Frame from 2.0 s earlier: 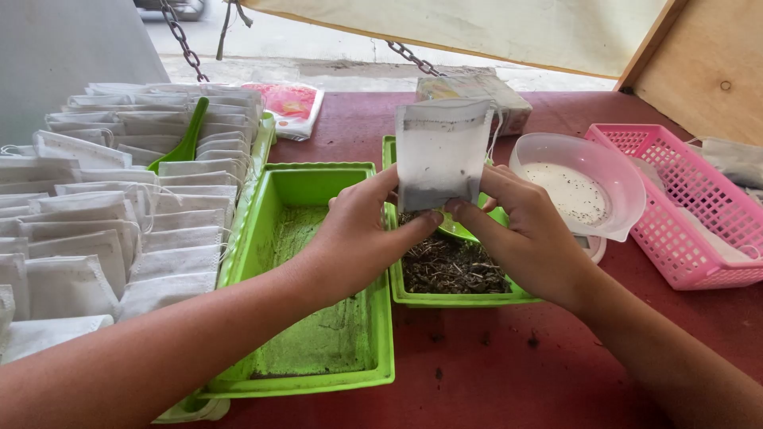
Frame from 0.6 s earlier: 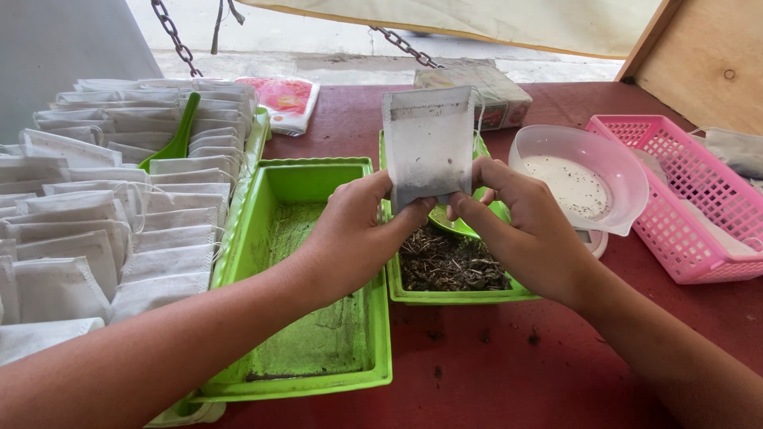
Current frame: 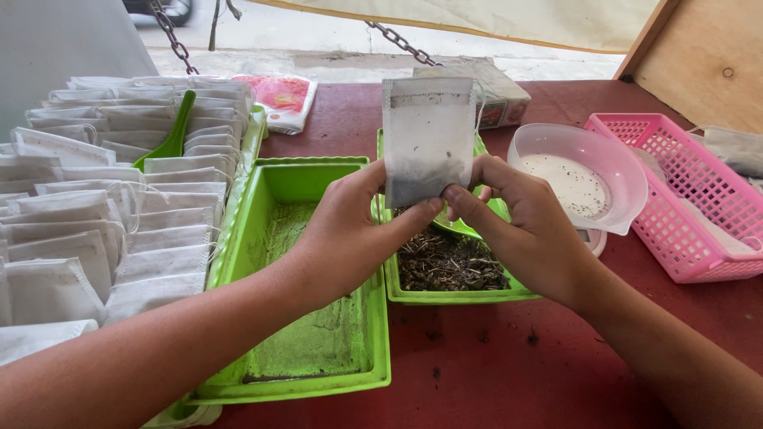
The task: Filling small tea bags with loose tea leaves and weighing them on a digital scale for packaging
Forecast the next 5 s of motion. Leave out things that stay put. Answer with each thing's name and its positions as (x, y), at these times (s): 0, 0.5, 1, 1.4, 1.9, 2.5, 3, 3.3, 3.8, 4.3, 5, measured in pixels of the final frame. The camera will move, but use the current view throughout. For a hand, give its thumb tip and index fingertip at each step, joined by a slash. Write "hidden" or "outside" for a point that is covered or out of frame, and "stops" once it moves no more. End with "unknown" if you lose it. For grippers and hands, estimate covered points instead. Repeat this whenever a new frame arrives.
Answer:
white tea bag filled with leaves: (428, 141) (428, 139) (428, 155) (430, 161) (442, 174) (439, 161) (447, 160) (447, 164) (451, 168) (448, 176) (438, 174)
green tub of loose tea leaves: (452, 235) (452, 235) (456, 238) (456, 239) (459, 249) stops
left hand: (439, 203)/(438, 175) (429, 193)/(431, 183) (423, 212)/(430, 203) (419, 217)/(402, 223) (424, 233)/(415, 240) (436, 213)/(435, 196) (435, 203)/(415, 204) (427, 203)/(411, 201) (433, 204)/(405, 216) (435, 207)/(423, 200) (428, 203)/(425, 184)
right hand: (452, 192)/(450, 207) (455, 192)/(447, 202) (452, 202)/(453, 201) (452, 212)/(450, 211) (460, 228)/(447, 226) (463, 214)/(443, 208) (462, 194)/(451, 192) (452, 201)/(454, 201) (452, 203)/(442, 185) (449, 210)/(452, 203) (447, 207)/(441, 179)

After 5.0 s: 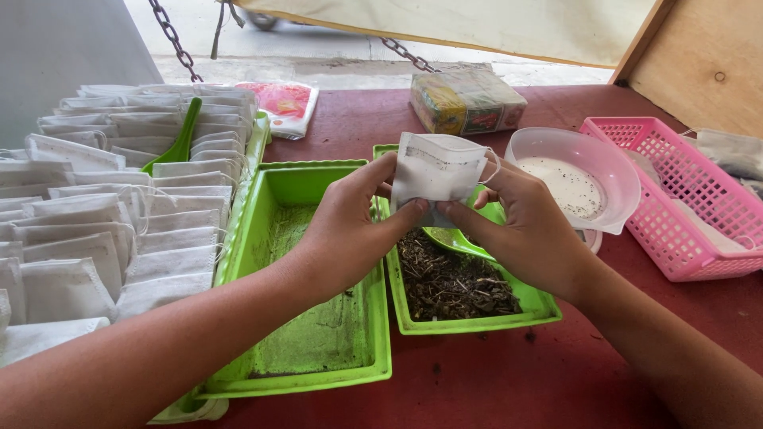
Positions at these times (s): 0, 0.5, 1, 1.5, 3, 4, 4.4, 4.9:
white tea bag filled with leaves: (435, 176) (429, 180) (428, 176) (422, 177) (431, 195) (445, 197) (434, 183) (446, 193)
left hand: (426, 204)/(422, 186) (427, 204)/(423, 192) (426, 200)/(429, 168) (434, 211)/(428, 188) (439, 222)/(426, 216) (447, 228)/(433, 224) (444, 214)/(414, 211) (436, 213)/(416, 209)
right hand: (444, 208)/(438, 181) (445, 206)/(431, 178) (450, 198)/(439, 186) (445, 204)/(453, 209) (446, 210)/(453, 216) (461, 206)/(465, 227) (448, 206)/(433, 177) (461, 206)/(455, 211)

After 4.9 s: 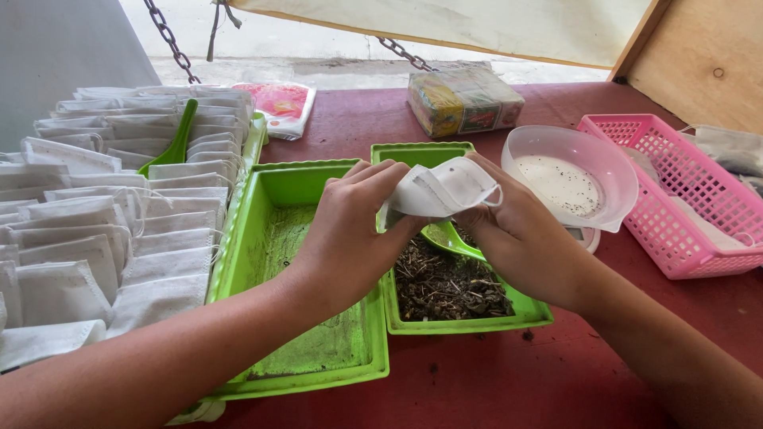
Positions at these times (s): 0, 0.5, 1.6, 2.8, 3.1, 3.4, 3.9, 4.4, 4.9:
white tea bag filled with leaves: (439, 192) (447, 200) (432, 162) (435, 183) (435, 174) (430, 162) (428, 137) (439, 153) (443, 156)
left hand: (429, 212)/(408, 208) (421, 220)/(424, 199) (423, 189)/(420, 186) (427, 193)/(409, 206) (419, 176)/(414, 190) (408, 166)/(414, 180) (418, 179)/(422, 158) (419, 187)/(413, 189) (420, 188)/(416, 184)
right hand: (454, 205)/(448, 210) (444, 212)/(453, 217) (452, 197)/(443, 167) (437, 203)/(470, 201) (447, 194)/(441, 177) (432, 208)/(426, 176) (462, 178)/(462, 186) (454, 181)/(476, 178) (462, 177)/(453, 157)

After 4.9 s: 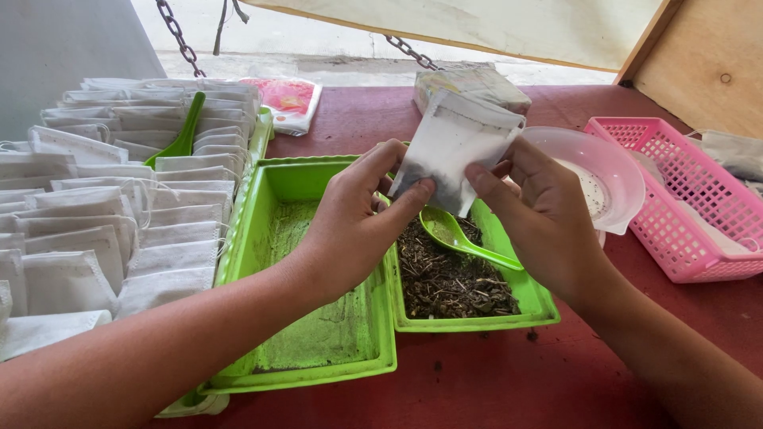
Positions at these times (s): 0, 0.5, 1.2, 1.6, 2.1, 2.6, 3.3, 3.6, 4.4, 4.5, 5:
white tea bag filled with leaves: (454, 153) (454, 152) (449, 135) (470, 136) (470, 147) (490, 146) (579, 158) (568, 154) stops
left hand: (431, 184)/(427, 181) (428, 185)/(427, 183) (432, 179)/(422, 179) (439, 192)/(433, 197) (446, 187)/(438, 186) (481, 167)/(481, 173) (572, 169)/(570, 139) (565, 102)/(536, 107) (567, 116)/(524, 124) stops
right hand: (473, 175)/(463, 154) (471, 173)/(467, 158) (460, 183)/(445, 166) (451, 190)/(444, 168) (449, 201)/(449, 172) (493, 196)/(487, 174) (583, 158)/(603, 153) (579, 164)/(598, 123) (618, 141)/(620, 132) (617, 142)/(620, 135) (612, 141)/(620, 138)

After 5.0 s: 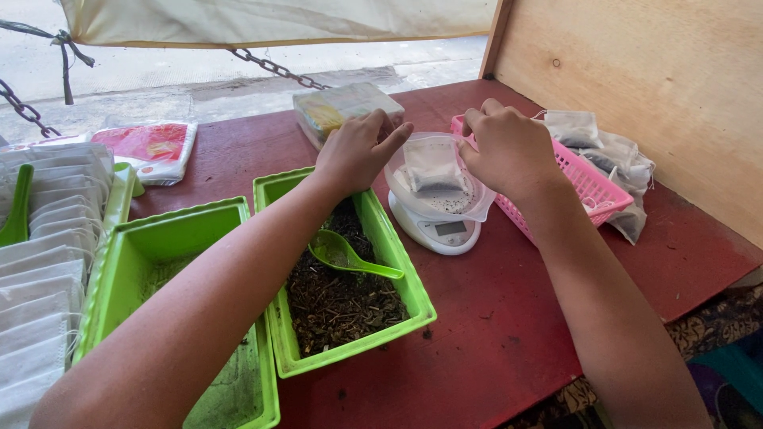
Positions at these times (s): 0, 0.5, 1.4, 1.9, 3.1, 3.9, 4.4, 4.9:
white tea bag filled with leaves: (432, 166) (432, 166) (432, 166) (432, 166) (432, 166) (432, 166) (430, 163) (427, 116)
left hand: (415, 127)/(391, 140) (416, 122)/(393, 139) (408, 110)/(394, 143) (404, 111)/(392, 143) (403, 114)/(394, 149) (407, 113)/(393, 138) (416, 140)/(404, 135) (401, 121)/(405, 117)
right hand: (463, 143)/(471, 139) (462, 144)/(469, 142) (459, 144)/(467, 140) (461, 141)/(469, 139) (463, 142)/(469, 141) (460, 152)/(471, 160) (452, 152)/(458, 155) (455, 94)/(460, 98)

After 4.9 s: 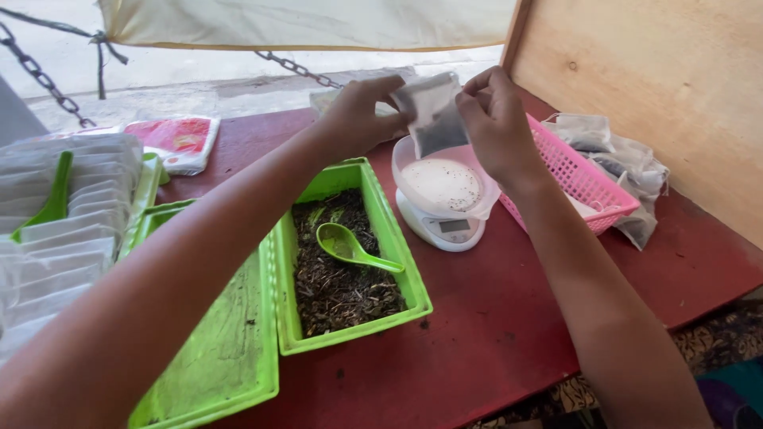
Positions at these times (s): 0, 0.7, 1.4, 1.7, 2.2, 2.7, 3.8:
white tea bag filled with leaves: (432, 114) (145, 249) outside outside outside outside hidden
left hand: (408, 118)/(412, 114) (112, 240)/(118, 220) outside outside outside outside (519, 160)/(518, 139)
right hand: (460, 93)/(464, 98) (223, 231)/(165, 216) outside outside outside (268, 83)/(270, 83) (519, 169)/(521, 178)

